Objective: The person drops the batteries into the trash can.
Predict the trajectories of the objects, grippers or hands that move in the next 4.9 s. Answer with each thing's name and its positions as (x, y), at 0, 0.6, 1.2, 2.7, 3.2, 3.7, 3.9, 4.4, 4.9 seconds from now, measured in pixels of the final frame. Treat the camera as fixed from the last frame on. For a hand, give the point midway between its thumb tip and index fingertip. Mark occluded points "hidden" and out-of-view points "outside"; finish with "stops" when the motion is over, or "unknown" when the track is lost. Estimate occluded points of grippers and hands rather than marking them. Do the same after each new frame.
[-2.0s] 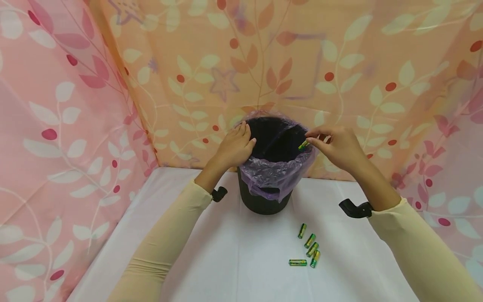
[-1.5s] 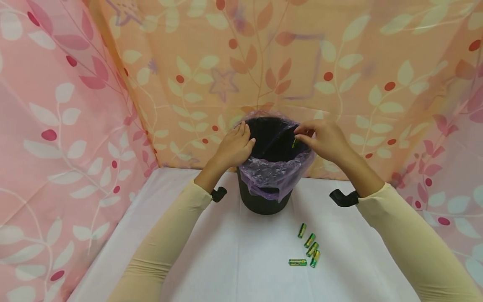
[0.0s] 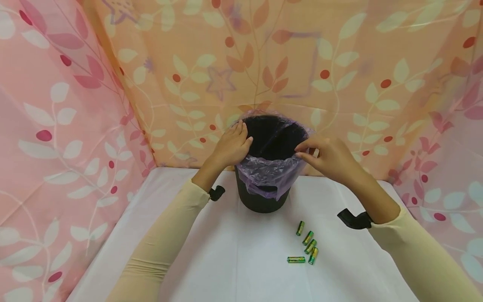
right hand: (298, 154) (302, 186) (305, 214) (285, 257) (288, 258) (289, 265) (291, 267) (295, 268) (299, 268)

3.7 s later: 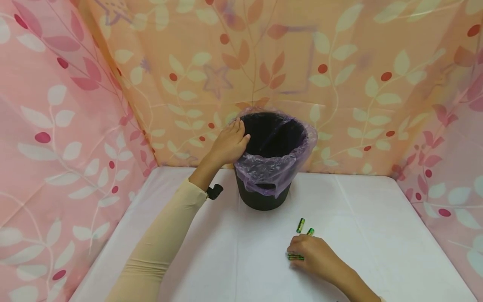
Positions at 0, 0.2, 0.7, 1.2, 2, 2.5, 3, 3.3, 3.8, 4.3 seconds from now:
green and yellow battery: (296, 258) (296, 258) (296, 258) (296, 259) (295, 250) (296, 246) (296, 243) (297, 237) (301, 226) (300, 208)
right hand: (289, 263) (290, 265) (294, 266) (298, 266) (296, 256) (294, 249) (295, 245) (297, 241) (301, 229) (301, 208)

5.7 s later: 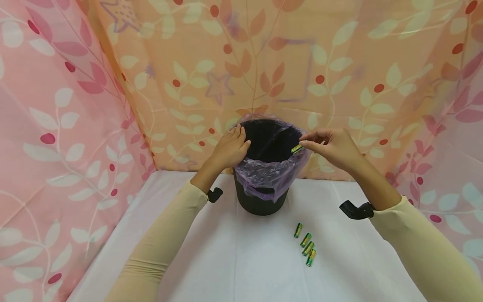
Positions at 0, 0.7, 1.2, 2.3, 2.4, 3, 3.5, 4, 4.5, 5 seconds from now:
green and yellow battery: (298, 148) (286, 148) hidden hidden hidden hidden hidden hidden hidden hidden
right hand: (302, 143) (287, 144) (287, 144) (305, 187) (305, 192) (308, 215) (309, 234) (311, 245) (311, 250) (312, 251)

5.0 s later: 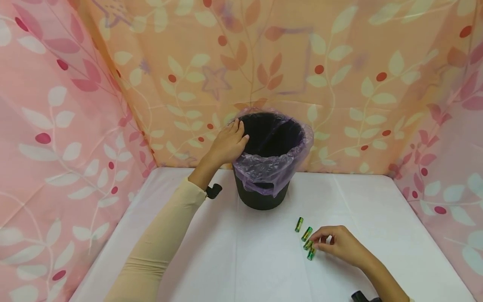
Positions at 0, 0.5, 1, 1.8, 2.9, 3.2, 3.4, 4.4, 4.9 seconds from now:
green and yellow battery: (312, 252) (312, 252) (312, 252) (315, 255) (315, 250) (314, 249) (315, 247) (318, 244) (317, 234)
right hand: (312, 246) (314, 249) (313, 252) (315, 258) (316, 254) (316, 253) (317, 251) (318, 246) (318, 234)

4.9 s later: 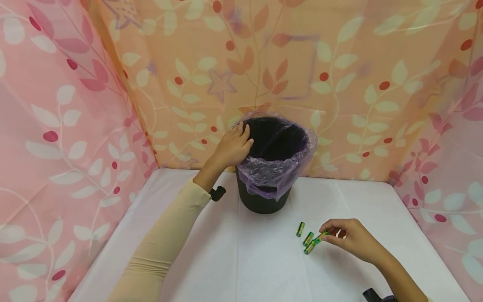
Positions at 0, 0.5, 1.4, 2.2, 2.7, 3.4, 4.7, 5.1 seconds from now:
green and yellow battery: (320, 238) (317, 222) (307, 193) (299, 162) (296, 149) (287, 142) hidden hidden
right hand: (321, 238) (316, 223) (307, 194) (300, 162) (296, 146) (286, 140) (300, 172) (304, 189)

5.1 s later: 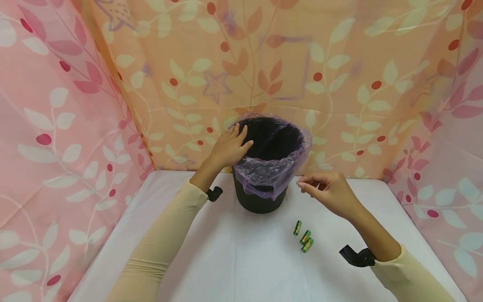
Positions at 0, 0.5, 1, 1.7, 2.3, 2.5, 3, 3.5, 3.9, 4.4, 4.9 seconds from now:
right hand: (299, 188) (304, 210) (307, 225) (308, 241) (309, 248) (308, 250) (308, 252) (307, 248) (307, 249) stops

